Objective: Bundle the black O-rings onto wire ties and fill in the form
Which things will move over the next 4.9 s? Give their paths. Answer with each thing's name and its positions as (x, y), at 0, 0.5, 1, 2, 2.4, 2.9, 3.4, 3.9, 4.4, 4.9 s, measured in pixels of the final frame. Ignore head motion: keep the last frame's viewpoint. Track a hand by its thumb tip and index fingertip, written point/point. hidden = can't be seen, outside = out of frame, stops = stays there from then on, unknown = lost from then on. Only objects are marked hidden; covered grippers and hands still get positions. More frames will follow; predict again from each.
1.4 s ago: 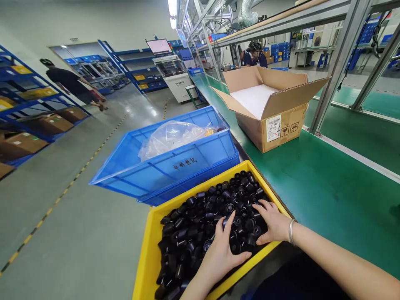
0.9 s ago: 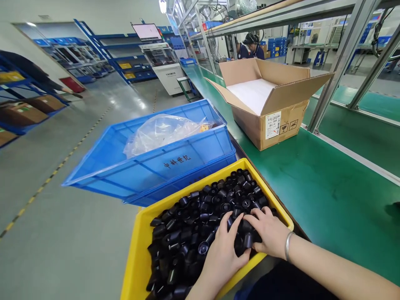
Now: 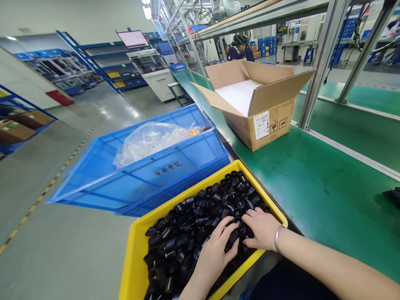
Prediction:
handful of black cylindrical parts: (232, 236) (229, 227) (231, 227) outside outside outside outside stops
handful of black cylindrical parts: (248, 229) (243, 227) (245, 220) outside outside outside outside outside stops
black cylindrical part with metal pin: hidden hidden hidden hidden hidden hidden outside (380, 250) (377, 235) (396, 244)
left hand: (234, 238)/(239, 226) (231, 230)/(235, 223) (238, 226)/(235, 219) (340, 220)/(325, 205) outside outside outside/(397, 241) (390, 261)/(392, 252) (379, 242)/(387, 235) (394, 260)/outside
right hand: (244, 244)/(244, 226) (239, 239)/(241, 227) (243, 229)/(242, 219) outside outside outside outside outside (390, 245)/(386, 233) outside

